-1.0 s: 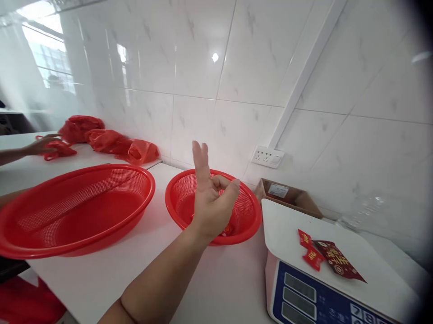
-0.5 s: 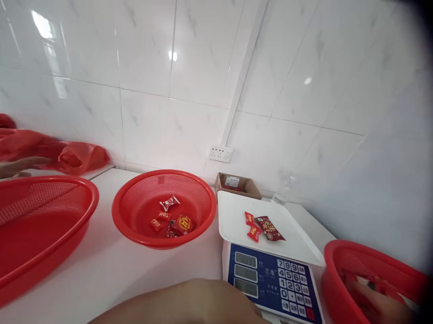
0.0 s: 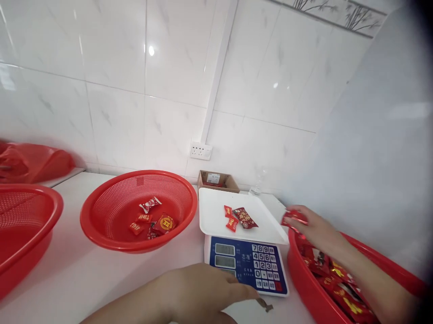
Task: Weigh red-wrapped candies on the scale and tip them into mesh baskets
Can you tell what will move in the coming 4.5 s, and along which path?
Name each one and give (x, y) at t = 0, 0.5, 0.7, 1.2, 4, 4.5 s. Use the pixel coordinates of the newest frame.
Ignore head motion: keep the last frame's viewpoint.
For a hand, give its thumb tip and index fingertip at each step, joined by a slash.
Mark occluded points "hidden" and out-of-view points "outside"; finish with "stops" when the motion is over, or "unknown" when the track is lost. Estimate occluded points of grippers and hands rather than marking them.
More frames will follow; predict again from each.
red-wrapped candy: (296, 217) (260, 218) (252, 220) stops
left hand: outside/(263, 300) outside/(264, 291) outside/(264, 292) outside/(258, 286) outside/(258, 288) outside/(256, 289)
right hand: (287, 215)/(286, 212) (257, 213)/(253, 213) (255, 211)/(250, 210) (251, 221)/(243, 213) unknown

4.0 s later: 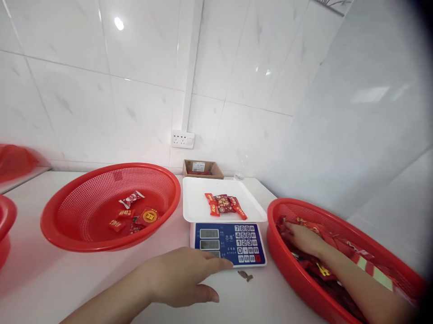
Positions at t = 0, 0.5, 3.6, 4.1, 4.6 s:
red mesh basket: (6, 225) (6, 225) (58, 200) (153, 195) (152, 193)
small red and white candy: hidden (261, 194) (224, 194) stops
left hand: (220, 303)/(235, 265) (221, 311)/(233, 266) (31, 243)/(64, 216) (128, 211)/(129, 203) (184, 215)/(185, 201)

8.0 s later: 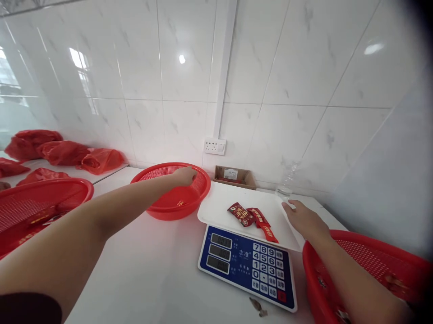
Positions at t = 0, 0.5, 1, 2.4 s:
long red candy with yellow lettering: (269, 233) (271, 236) (263, 225) hidden
small red and white candy: (208, 202) (173, 197) stops
left hand: (198, 181)/(196, 179) (261, 231)/(278, 237) (275, 225)/(268, 211) (196, 166)/(191, 169)

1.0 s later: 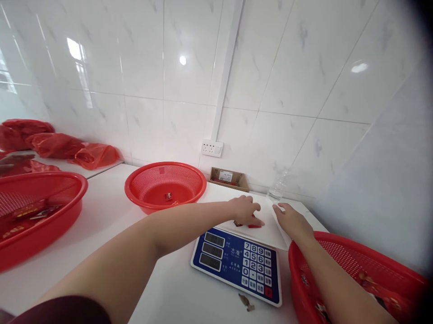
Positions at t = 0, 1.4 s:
left hand: (265, 225)/(259, 212) (193, 166)/(188, 170)

